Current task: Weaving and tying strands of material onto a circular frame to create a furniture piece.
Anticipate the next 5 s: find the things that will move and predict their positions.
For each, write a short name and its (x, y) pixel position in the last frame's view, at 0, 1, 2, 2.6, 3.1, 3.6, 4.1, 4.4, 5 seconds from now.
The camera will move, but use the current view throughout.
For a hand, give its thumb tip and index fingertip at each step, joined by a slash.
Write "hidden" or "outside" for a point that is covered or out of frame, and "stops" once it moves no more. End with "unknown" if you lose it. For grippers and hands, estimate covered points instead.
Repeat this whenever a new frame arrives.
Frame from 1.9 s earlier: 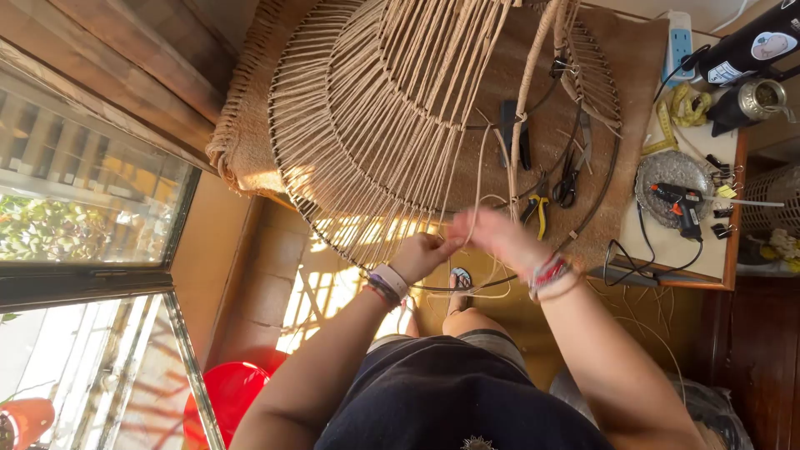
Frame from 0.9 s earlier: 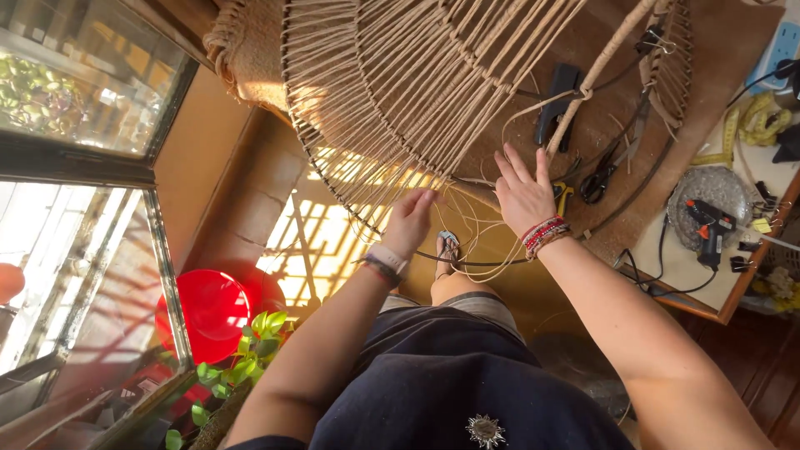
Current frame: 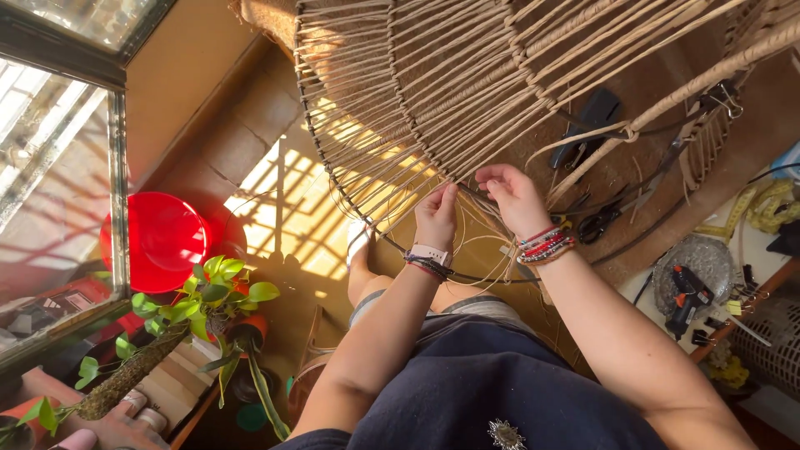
long beige weaving strand: (469, 225) (447, 300) (474, 242) (456, 260) (455, 252) (439, 280) (453, 260) (439, 241) (451, 205)
left hand: (453, 184)/(460, 183) (409, 229)/(429, 230) (413, 261)/(392, 259) (417, 261)/(395, 264) (421, 266)/(405, 270) (386, 245)/(400, 248) (391, 246)/(398, 252) (390, 244)/(394, 251) (386, 220)/(381, 213)
right hand: (490, 181)/(481, 168) (500, 298)/(474, 302) (479, 246)/(467, 226) (504, 224)/(497, 210) (426, 266)/(430, 238) (450, 304)/(446, 317) (483, 279)/(478, 273) (435, 270)/(434, 271) (431, 214)/(425, 211)

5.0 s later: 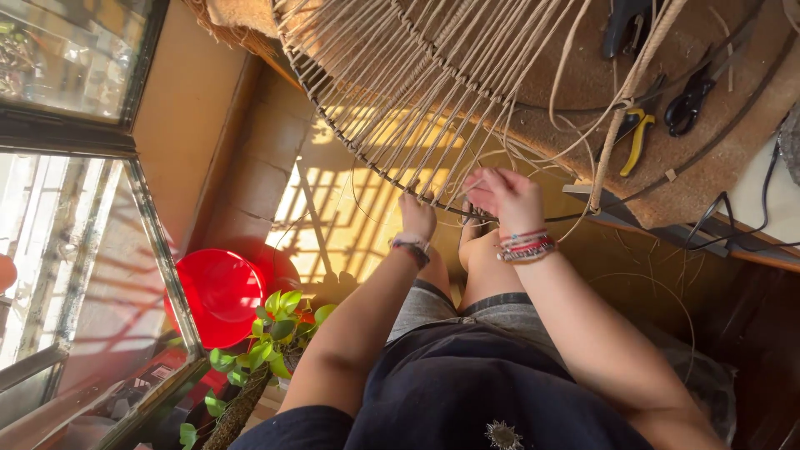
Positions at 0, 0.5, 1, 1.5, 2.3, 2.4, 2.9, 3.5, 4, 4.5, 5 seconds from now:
long beige weaving strand: (500, 156) (530, 218) (521, 207) (526, 194) (504, 172) (499, 166) (521, 86) (529, 80) (553, 125) (626, 231) (531, 105)
left hand: (431, 202)/(423, 197) (440, 240)/(448, 261) (452, 284)/(433, 278) (456, 282)/(434, 282) (460, 186)/(453, 208) (469, 171)/(458, 196) (454, 252)/(441, 250) (530, 89)/(524, 99) (486, 234)/(480, 252) (461, 227)/(478, 179) (492, 196)/(475, 162)
right hand: (485, 167)/(476, 167) (571, 287)/(549, 300) (548, 213)/(533, 213) (519, 215)/(504, 201) (488, 210)/(486, 222) (480, 200)/(480, 214) (520, 96)/(519, 100) (529, 100)/(516, 96) (571, 112)/(525, 152) (632, 184)/(665, 198) (536, 146)/(526, 143)

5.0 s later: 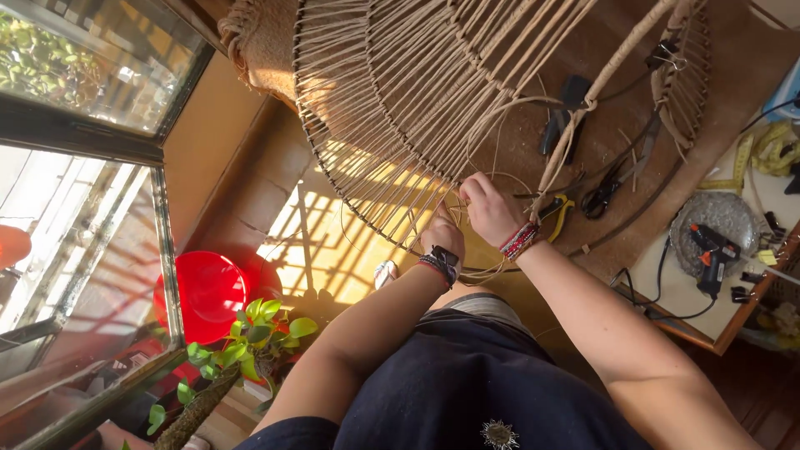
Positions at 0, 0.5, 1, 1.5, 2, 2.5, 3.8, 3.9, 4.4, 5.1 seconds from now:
long beige weaving strand: (481, 169) (512, 214) (573, 97) (571, 103) (576, 81) (552, 113) (528, 139) (527, 144) (527, 134) (536, 157)
black binder clip: (661, 55) (661, 55) (661, 55) (661, 55) (661, 55) (661, 55) (556, 102) (526, 101) stops
left hand: (450, 234)/(439, 204) (494, 209)/(492, 177) (546, 110)/(561, 95) (575, 143)/(573, 132) (554, 75)/(542, 80) (534, 140)/(521, 150) (520, 156)/(508, 161) (520, 155)/(509, 160) (514, 147)/(509, 153) (485, 160)/(491, 134)
right hand: (474, 201)/(466, 197) (476, 161)/(481, 157) (561, 54)/(552, 64) (562, 55)/(548, 68) (548, 74)/(548, 77) (592, 71)/(547, 79) (565, 107)/(566, 80) (533, 107)/(535, 86) (540, 94)/(543, 82) (655, 148)/(654, 133)

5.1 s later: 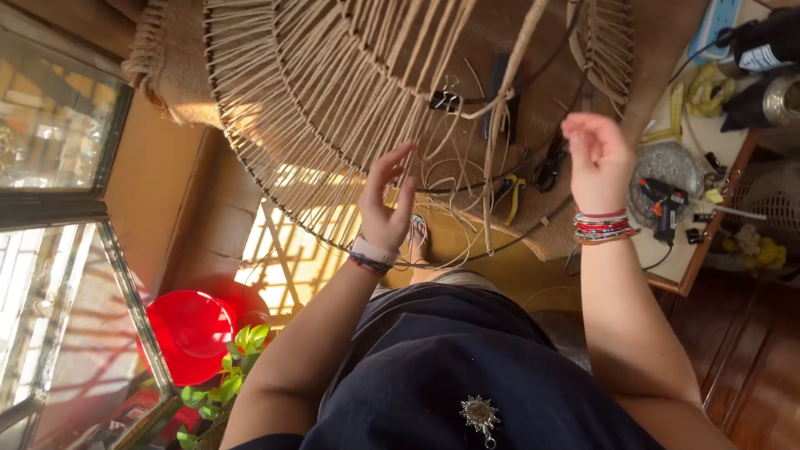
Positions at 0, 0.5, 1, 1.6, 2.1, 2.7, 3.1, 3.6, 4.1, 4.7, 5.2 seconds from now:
long beige weaving strand: (460, 162) (457, 200) (434, 253) (434, 305) (463, 302) (479, 292) (487, 292) (471, 308) (455, 320) (450, 309) (460, 285)
left hand: (412, 173)/(411, 148) (454, 229)/(443, 229) (438, 263)/(434, 278) (448, 348)/(428, 362) (407, 255)/(411, 258) (412, 206)/(406, 185) (419, 279)/(424, 253) (389, 295)/(404, 298) (430, 280)/(440, 292) (422, 352)/(419, 346) (423, 358)/(431, 323)
right hand: (575, 129)/(571, 115) (498, 225)/(495, 204) (420, 293)/(426, 293) (462, 321)/(442, 278) (456, 317)/(453, 333) (456, 315)/(457, 314) (482, 289)/(489, 282) (487, 315)/(483, 304) (455, 347)/(462, 335) (440, 349)/(433, 341) (452, 298)/(447, 295)

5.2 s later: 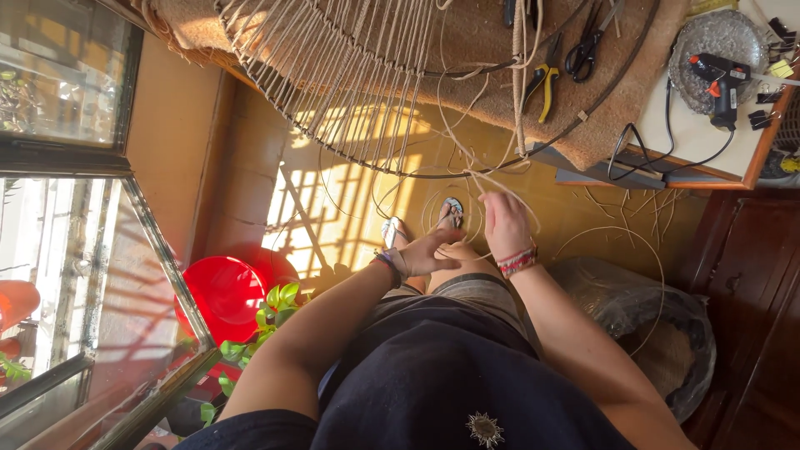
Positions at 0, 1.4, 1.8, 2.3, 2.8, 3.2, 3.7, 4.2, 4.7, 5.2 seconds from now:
long beige weaving strand: (494, 188) (492, 243) (512, 228) (487, 245) (482, 178) (509, 226) (496, 229) (521, 223) (478, 193) (473, 222)
left hand: (460, 269)/(465, 235) (455, 251)/(464, 249) (463, 199)/(482, 181) (462, 232)/(485, 201) (420, 243)/(438, 224) (451, 224)/(447, 215) (428, 191)/(425, 194) (458, 214)/(465, 219) (475, 229)/(488, 226) (497, 290)/(504, 287)
right hand: (486, 202)/(481, 200) (537, 216)/(502, 200) (509, 278)/(509, 289) (486, 262)/(489, 271) (493, 186)/(480, 184) (464, 262)/(461, 259) (506, 235)/(511, 238) (496, 259)/(495, 259) (481, 243)/(481, 254) (481, 231)/(476, 239)

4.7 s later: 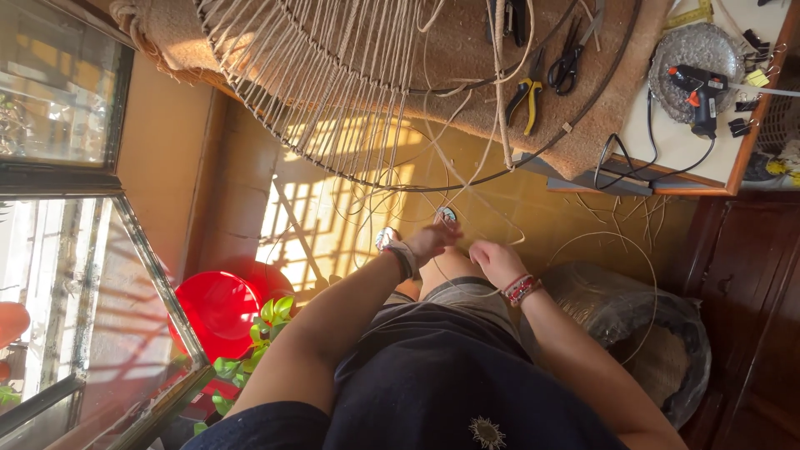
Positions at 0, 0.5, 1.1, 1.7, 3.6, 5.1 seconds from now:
long beige weaving strand: (469, 200) (465, 228) (482, 255) (514, 265) (499, 233) (476, 226)
left hand: (467, 236)/(480, 233) (490, 296)/(498, 293) (474, 235)/(481, 221) (426, 196)/(438, 199) (513, 268)/(509, 268) (477, 233)/(476, 244)
right hand: (473, 250)/(473, 260) (472, 238)/(468, 246) (503, 274)/(500, 289) (531, 275)/(528, 289) (502, 237)/(497, 245) (468, 215)/(470, 215)

